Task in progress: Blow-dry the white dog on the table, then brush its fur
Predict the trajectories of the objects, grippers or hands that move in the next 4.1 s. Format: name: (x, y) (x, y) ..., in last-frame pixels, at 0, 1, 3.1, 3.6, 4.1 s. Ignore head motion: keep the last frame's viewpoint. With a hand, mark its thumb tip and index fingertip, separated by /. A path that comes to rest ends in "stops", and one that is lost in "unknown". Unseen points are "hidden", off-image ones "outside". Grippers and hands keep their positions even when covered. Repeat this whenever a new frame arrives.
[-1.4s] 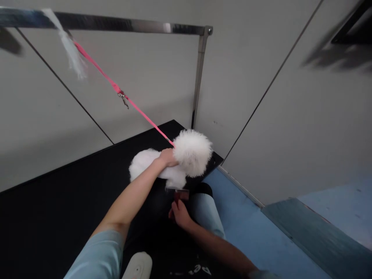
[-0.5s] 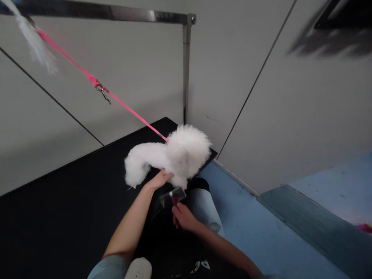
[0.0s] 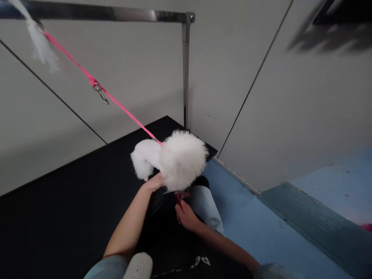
slicker brush with red handle: (178, 198) (171, 215) (179, 201) (178, 208) (185, 202)
left hand: (174, 181)/(176, 173) (173, 176)/(175, 171) (177, 180)/(177, 171) (182, 174)/(182, 167) (182, 175)/(182, 167)
right hand: (175, 205)/(176, 210) (172, 215)/(173, 220) (178, 217)/(177, 223) (179, 211)/(178, 216) (183, 210)/(181, 214)

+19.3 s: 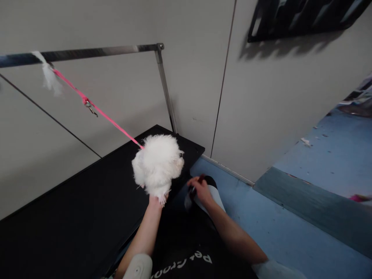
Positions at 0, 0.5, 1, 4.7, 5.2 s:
slicker brush with red handle: (192, 191) (177, 201) hidden (148, 193) (150, 194)
fluffy white dog: (159, 162) (158, 162) (156, 160) (151, 164) (151, 164)
right hand: (188, 179)/(189, 183) (171, 198)/(174, 203) outside (159, 181)/(158, 183) unknown

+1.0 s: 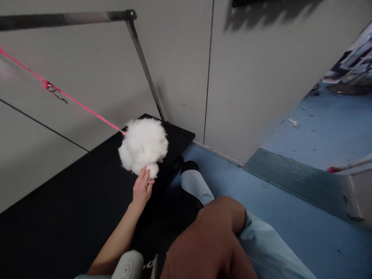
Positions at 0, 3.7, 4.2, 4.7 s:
left hand: (152, 178)/(150, 169) (118, 184)/(124, 187) (118, 189)/(125, 191) (118, 190)/(127, 190)
right hand: outside (147, 167)/(148, 169) unknown

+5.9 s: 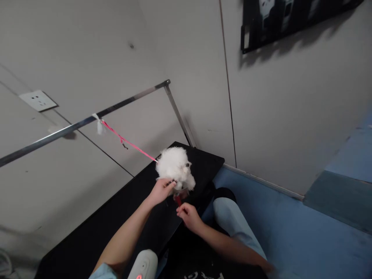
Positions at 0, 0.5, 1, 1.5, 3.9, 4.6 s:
slicker brush with red handle: (178, 201) (175, 203) (172, 192) (158, 185) (163, 181) (149, 178)
fluffy white dog: (175, 170) (172, 167) (166, 158) (151, 155) hidden (133, 157)
left hand: (176, 182)/(173, 189) (170, 171)/(170, 177) (164, 168)/(166, 173) (131, 154)/(137, 158) unknown
right hand: (177, 207)/(178, 209) (173, 211)/(173, 207) (170, 206)/(171, 203) (159, 193)/(158, 191) (157, 187)/(159, 185) (145, 186)/(147, 183)

